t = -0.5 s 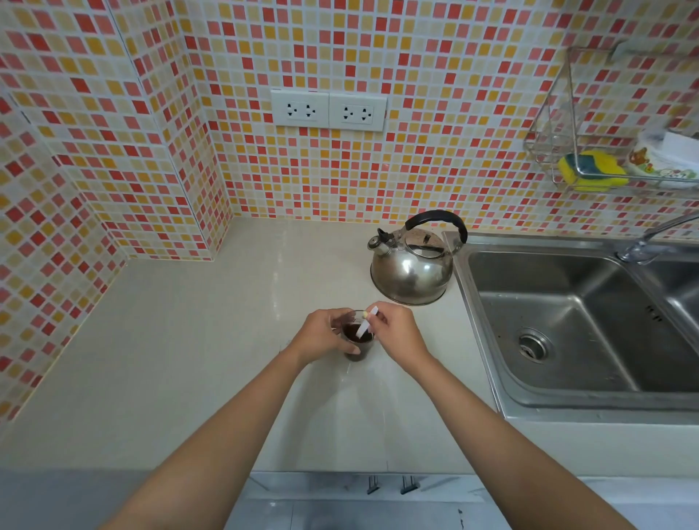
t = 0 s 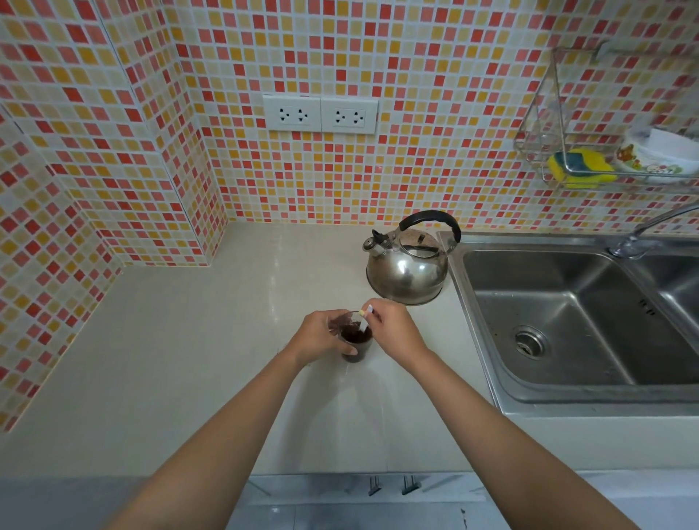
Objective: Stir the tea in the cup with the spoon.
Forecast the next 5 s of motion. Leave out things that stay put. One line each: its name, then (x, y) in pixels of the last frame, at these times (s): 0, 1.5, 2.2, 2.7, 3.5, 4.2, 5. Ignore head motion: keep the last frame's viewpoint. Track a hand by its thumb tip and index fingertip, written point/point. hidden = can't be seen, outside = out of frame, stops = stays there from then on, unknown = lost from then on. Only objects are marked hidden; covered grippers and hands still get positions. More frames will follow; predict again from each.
right hand: (367, 313)/(365, 323) (357, 313)/(355, 321) (366, 311)/(365, 321) (379, 311)/(373, 319) (363, 315)/(360, 326) (359, 316)/(357, 326) (386, 318)/(374, 328)

